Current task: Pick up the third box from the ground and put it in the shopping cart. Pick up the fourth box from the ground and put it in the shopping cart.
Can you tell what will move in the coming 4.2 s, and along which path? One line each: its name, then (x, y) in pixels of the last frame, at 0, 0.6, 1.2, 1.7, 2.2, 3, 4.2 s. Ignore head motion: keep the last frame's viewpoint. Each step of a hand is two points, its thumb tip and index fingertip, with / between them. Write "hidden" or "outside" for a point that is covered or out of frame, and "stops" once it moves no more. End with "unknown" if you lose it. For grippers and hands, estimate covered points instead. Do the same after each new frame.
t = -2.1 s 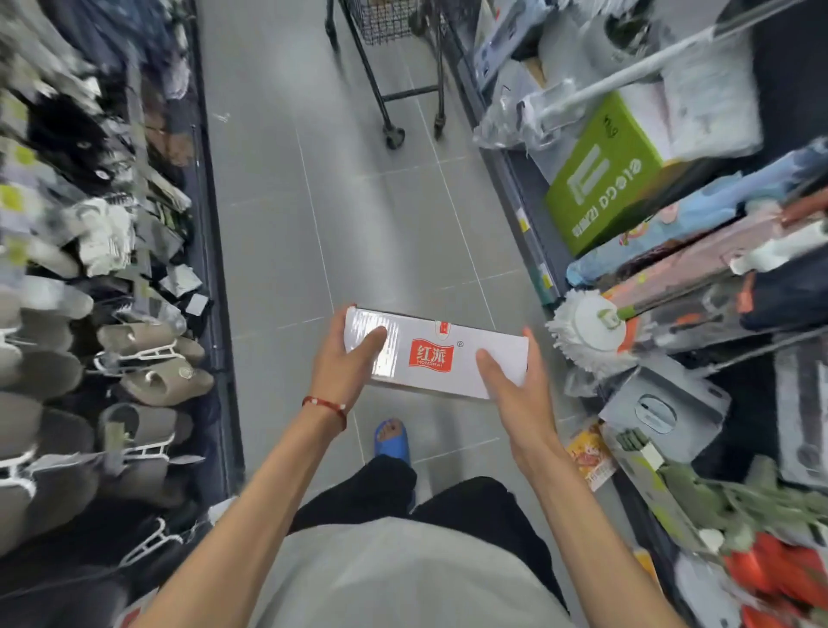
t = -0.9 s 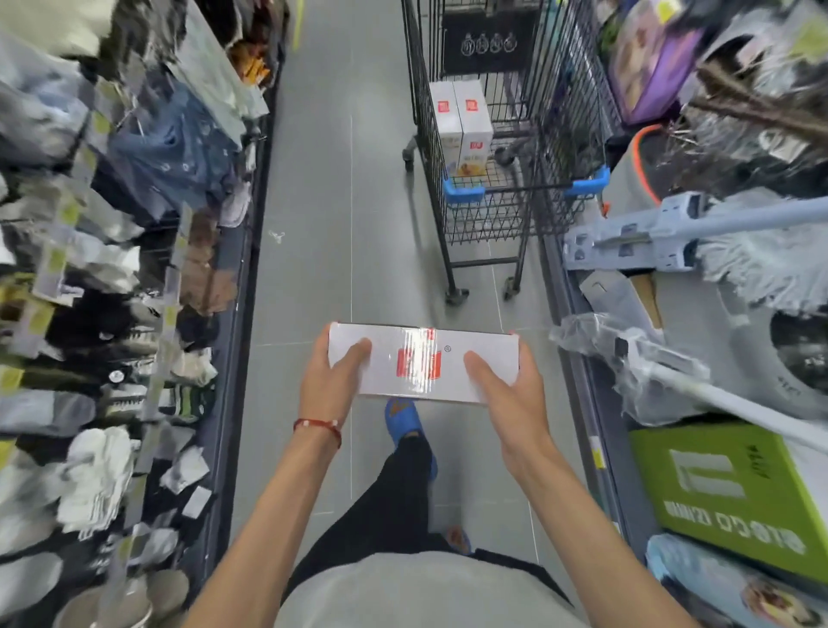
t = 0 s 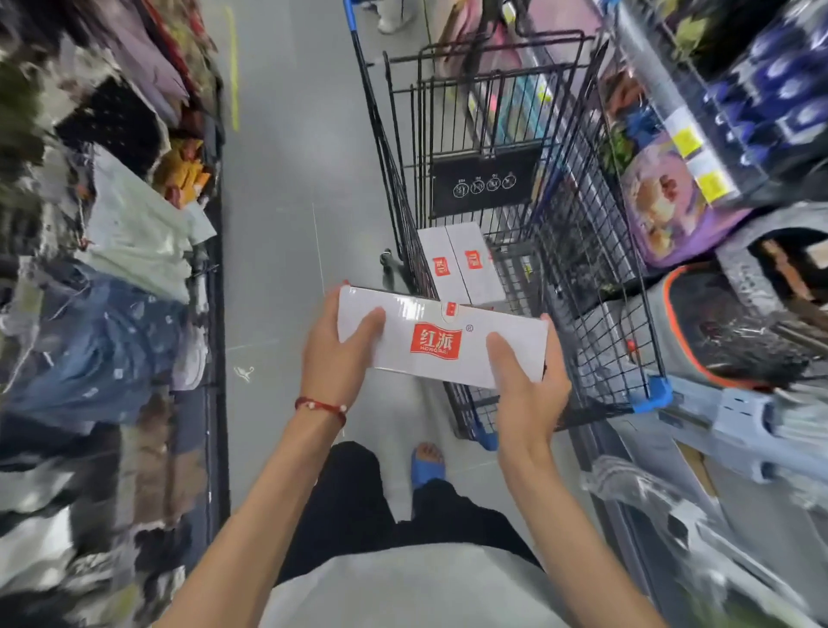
white and yellow snack box with red logo: (441, 339) (409, 185) (555, 158) (558, 209) (528, 233) (519, 231) (517, 294)
left hand: (375, 308)/(366, 291) (391, 170)/(394, 154) (532, 147)/(530, 139) (537, 207)/(539, 200) (512, 240)/(504, 219) (503, 235)/(500, 218) (509, 546)/(531, 556)
right hand: (494, 337)/(526, 317) (463, 248)/(493, 251) (565, 225)/(587, 253) (548, 258)/(561, 289) (521, 274)/(544, 300) (506, 276)/(513, 285) (481, 586)/(493, 583)

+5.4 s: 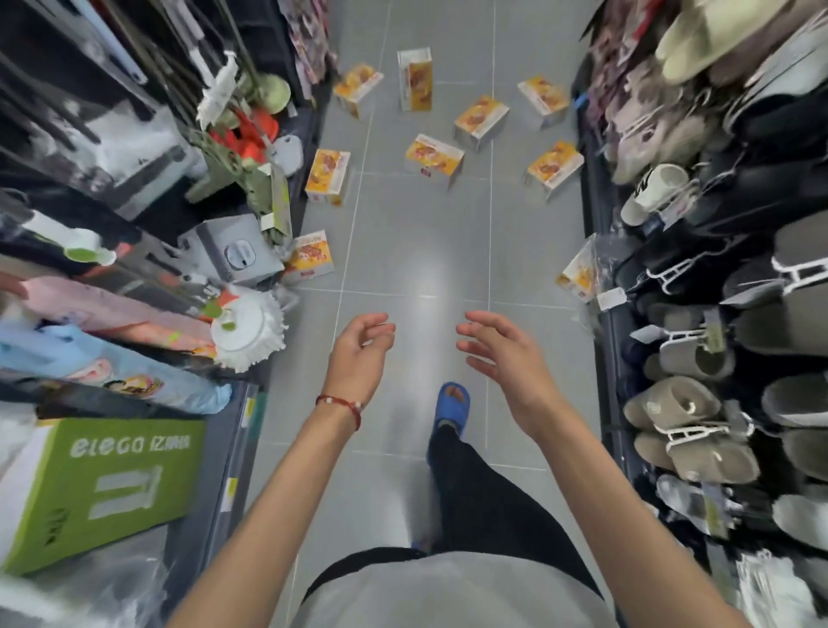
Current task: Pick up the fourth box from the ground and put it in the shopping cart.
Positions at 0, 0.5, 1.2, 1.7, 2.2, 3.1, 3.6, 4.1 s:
white and yellow snack box with red logo: (435, 158) (435, 158) (435, 158) (435, 158) (435, 158) (436, 153) (429, 153) (429, 137)
left hand: (388, 337)/(388, 318) (385, 140)/(390, 129) (372, 21)/(376, 19) outside/(399, 3) (403, 101)/(406, 96) (421, 150)/(417, 154) (417, 137)/(407, 147) (421, 118)/(412, 126)
right hand: (470, 330)/(461, 318) (436, 119)/(432, 115) (411, 7)/(410, 9) outside (451, 97)/(455, 101) (445, 164)/(452, 166) (445, 146)/(450, 159) (449, 126)/(458, 141)

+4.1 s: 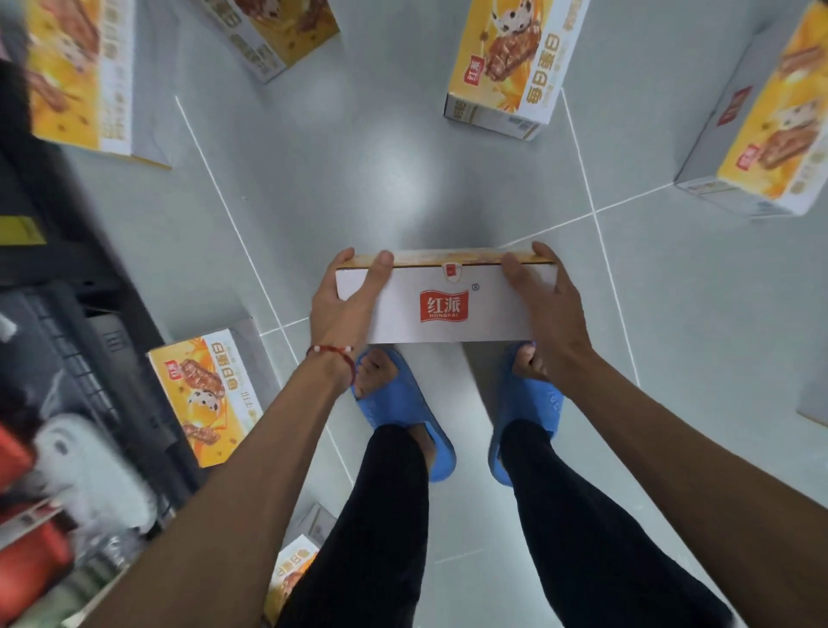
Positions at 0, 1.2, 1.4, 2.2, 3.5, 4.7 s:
white and yellow snack box with red logo: (444, 298) hidden hidden hidden outside outside

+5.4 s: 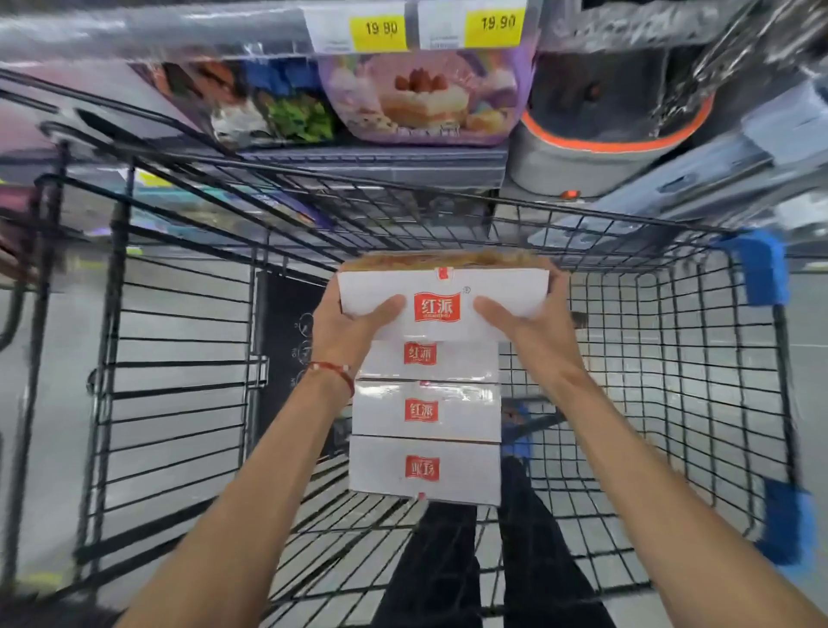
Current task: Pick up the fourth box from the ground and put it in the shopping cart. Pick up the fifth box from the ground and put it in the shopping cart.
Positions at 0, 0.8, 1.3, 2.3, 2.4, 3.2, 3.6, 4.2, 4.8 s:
white and yellow snack box with red logo: (441, 300) (424, 303) (419, 309) (419, 309) (419, 309) hidden hidden hidden hidden
left hand: (401, 304)/(371, 274) (396, 298)/(362, 289) (388, 355)/(368, 332) outside outside outside unknown
right hand: (476, 308)/(527, 264) (454, 314)/(489, 293) (515, 362)/(508, 347) outside outside unknown

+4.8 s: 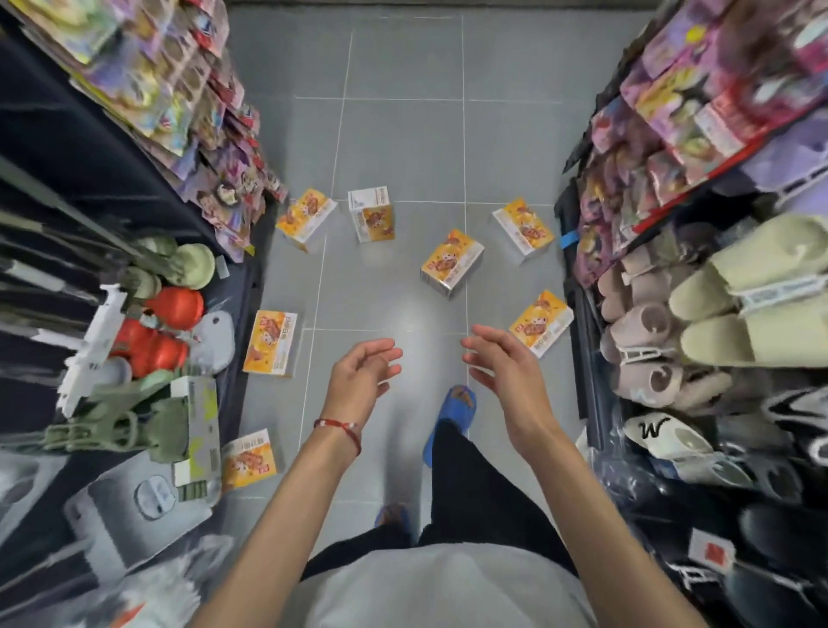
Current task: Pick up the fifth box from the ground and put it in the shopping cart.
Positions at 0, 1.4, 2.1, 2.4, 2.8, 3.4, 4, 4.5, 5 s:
white and yellow snack box with red logo: (452, 260) (452, 260) (450, 258) (450, 262) (439, 238) (388, 188) (339, 140) (305, 168) (270, 400)
left hand: (384, 358)/(394, 345) (425, 221)/(424, 228) (422, 255)/(422, 274) (426, 260)/(430, 271) (419, 232)/(409, 243) (362, 179)/(352, 195) (306, 138)/(289, 172) (284, 179)/(257, 217) (293, 427)/(253, 512)
right hand: (472, 342)/(468, 331) (462, 197)/(456, 201) (449, 226)/(459, 231) (446, 228)/(455, 234) (445, 220)/(458, 215) (398, 172)/(405, 154) (355, 111)/(351, 81) (315, 135)/(292, 110) (261, 360)/(205, 334)

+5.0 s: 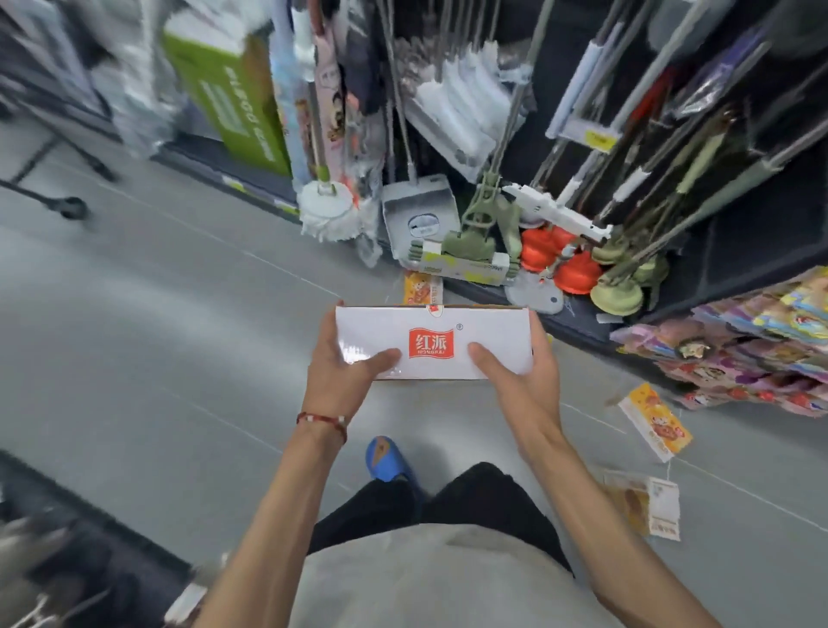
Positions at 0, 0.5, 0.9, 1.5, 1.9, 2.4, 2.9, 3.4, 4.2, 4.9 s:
white and yellow snack box with red logo: (433, 343) (158, 274) outside outside outside outside outside outside outside outside
left hand: (400, 357)/(350, 306) (131, 302)/(55, 294) outside outside outside outside outside outside outside outside
right hand: (470, 348)/(513, 306) (202, 260)/(207, 225) (31, 165)/(39, 136) outside outside outside outside outside outside outside

